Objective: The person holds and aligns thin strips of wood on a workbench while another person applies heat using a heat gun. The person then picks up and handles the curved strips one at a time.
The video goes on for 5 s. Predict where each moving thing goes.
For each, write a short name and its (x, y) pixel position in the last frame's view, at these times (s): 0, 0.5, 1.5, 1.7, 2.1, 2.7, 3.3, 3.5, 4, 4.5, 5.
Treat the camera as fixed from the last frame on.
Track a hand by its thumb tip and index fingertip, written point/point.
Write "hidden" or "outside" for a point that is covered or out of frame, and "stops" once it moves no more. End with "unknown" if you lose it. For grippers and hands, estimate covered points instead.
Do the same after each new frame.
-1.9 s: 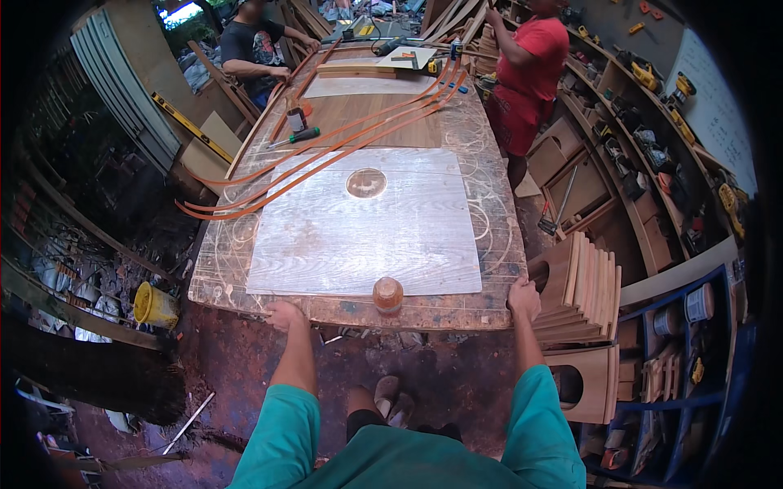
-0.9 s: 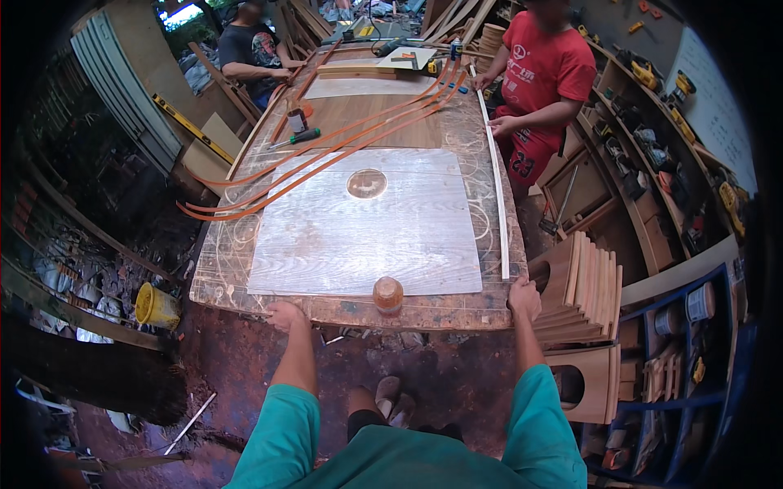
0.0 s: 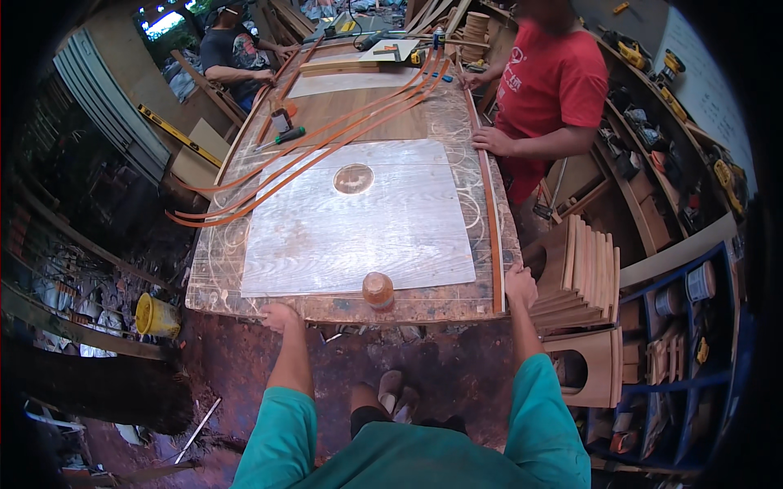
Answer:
right hand: (520, 260)/(524, 271) (514, 254)/(526, 270) (500, 257)/(523, 266) (502, 256)/(523, 266) (516, 252)/(523, 263) (516, 252)/(522, 263) (512, 251)/(523, 262) (513, 253)/(524, 264) (511, 253)/(522, 265) (509, 255)/(522, 266) (506, 259)/(522, 266)

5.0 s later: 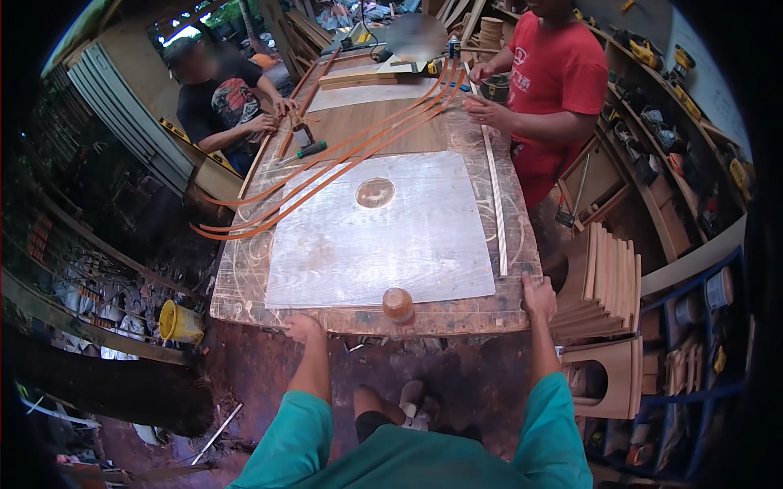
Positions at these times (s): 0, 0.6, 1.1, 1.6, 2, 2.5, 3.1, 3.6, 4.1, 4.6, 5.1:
left hand: (284, 316)/(293, 327) (284, 315)/(294, 326) (283, 317)/(293, 328) (284, 316)/(294, 327) (283, 316)/(293, 326) (282, 316)/(293, 327) (282, 317)/(292, 327) (289, 309)/(285, 320) (276, 315)/(287, 318) (276, 315)/(289, 321) (288, 321)/(276, 320)

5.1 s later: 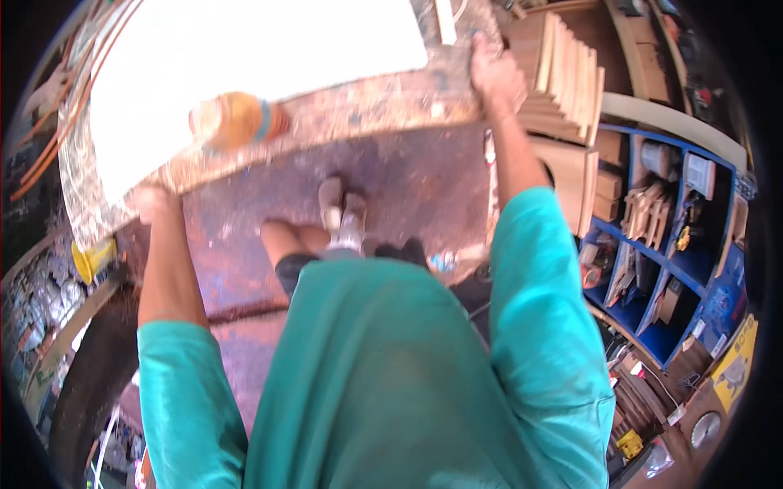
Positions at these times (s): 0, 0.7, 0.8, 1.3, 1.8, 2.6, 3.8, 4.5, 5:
left hand: (160, 190)/(149, 197) (147, 194)/(168, 199) (147, 195)/(168, 197) (147, 194)/(167, 197) (145, 195)/(166, 197) (147, 194)/(167, 198) (145, 195)/(166, 199) (128, 151)/(111, 142) (147, 74)/(153, 85)

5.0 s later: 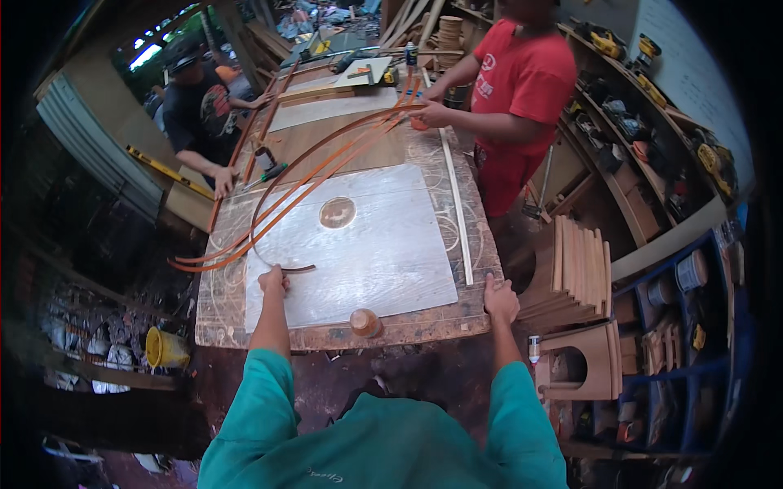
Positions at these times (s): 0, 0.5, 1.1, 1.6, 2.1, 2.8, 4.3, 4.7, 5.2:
long thin orange wood strip: (311, 149) (302, 134) (294, 137) (362, 167) (369, 175) (318, 211) (289, 223) (268, 216) (206, 219)
left hand: (278, 260)/(281, 270) (266, 250)/(269, 252) (211, 208)/(221, 208) (231, 210)/(231, 203) (210, 265)/(202, 261) (200, 310)/(195, 304) (278, 322)/(273, 324) (286, 326)/(287, 329) (226, 313)/(234, 314)
right hand: (492, 271)/(506, 283) (491, 275)/(507, 287) (487, 273)/(501, 285) (482, 276)/(493, 285) (479, 277)/(490, 283) (484, 275)/(497, 284) (490, 278)/(503, 286) (503, 276)/(507, 279) (344, 248)/(348, 246)

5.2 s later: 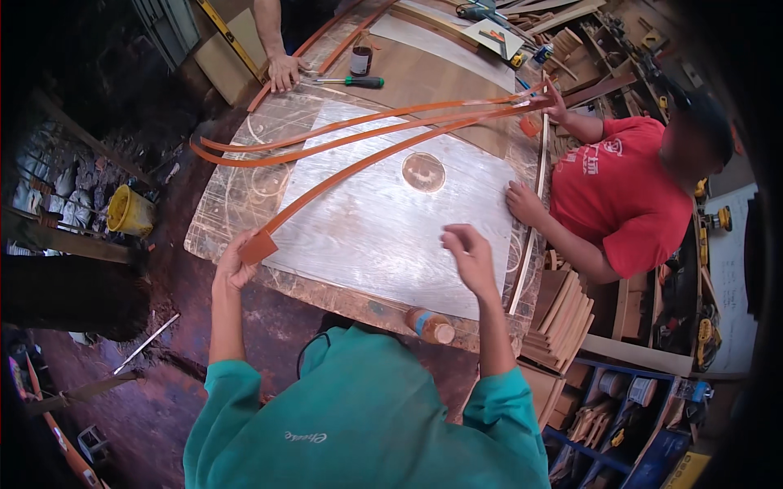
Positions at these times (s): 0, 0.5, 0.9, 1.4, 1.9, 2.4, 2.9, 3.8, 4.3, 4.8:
long thin orange wood strip: (385, 153) (368, 167) (365, 174) (368, 172) (367, 173) (371, 170) (368, 179) (375, 189) stops
left hand: (250, 228)/(259, 231) (246, 242)/(255, 245) (245, 242)/(255, 246) (246, 244)/(252, 246) (245, 241)/(259, 243) (246, 241)/(266, 241) (254, 242)/(270, 241) (259, 240)/(277, 243) stops
right hand: (448, 233)/(447, 229) (315, 223)/(306, 210) (315, 229)/(306, 214) (320, 228)/(307, 214) (325, 227)/(314, 220) (329, 230)/(312, 222) (333, 229)/(322, 220) (343, 220)/(341, 214) (344, 220)/(345, 215) (336, 223)/(331, 219)

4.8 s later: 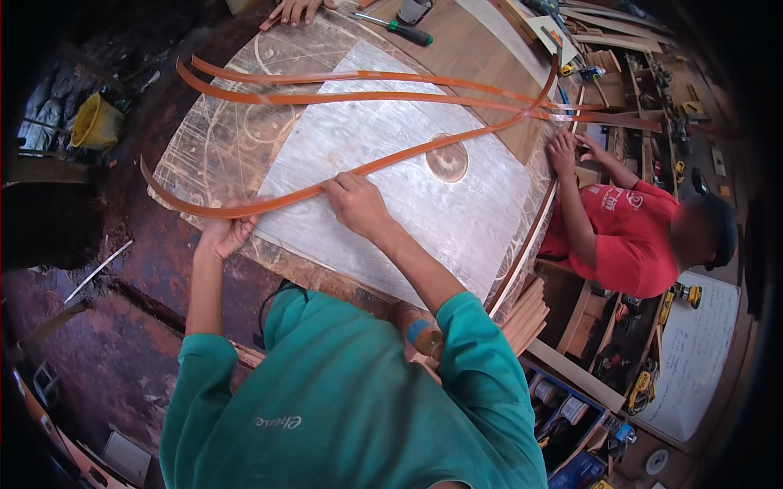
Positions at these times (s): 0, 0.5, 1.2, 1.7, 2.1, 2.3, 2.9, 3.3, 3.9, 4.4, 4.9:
long thin orange wood strip: (391, 160) (413, 151) (383, 179) (409, 184) (407, 168) (416, 160) (402, 154) (406, 143) (417, 168) (419, 150) (439, 143)
left hand: (242, 195)/(261, 197) (233, 192)/(253, 197) (222, 182)/(249, 185) (241, 186)/(247, 184) (240, 183)/(239, 170) (232, 176)/(229, 159) (207, 196)/(202, 176) (211, 206)/(205, 188) (176, 214)/(171, 199) (201, 193)/(195, 178) (223, 185)/(214, 161)
right hand: (336, 193)/(331, 188) (326, 193)/(329, 187) (391, 201)/(397, 202) (433, 160)/(449, 164) (444, 147)/(440, 145) (456, 148)/(450, 145) (465, 142)/(456, 141) (478, 136)/(469, 145) (510, 152)/(515, 164) (521, 144)/(534, 161) (515, 140)/(528, 156)

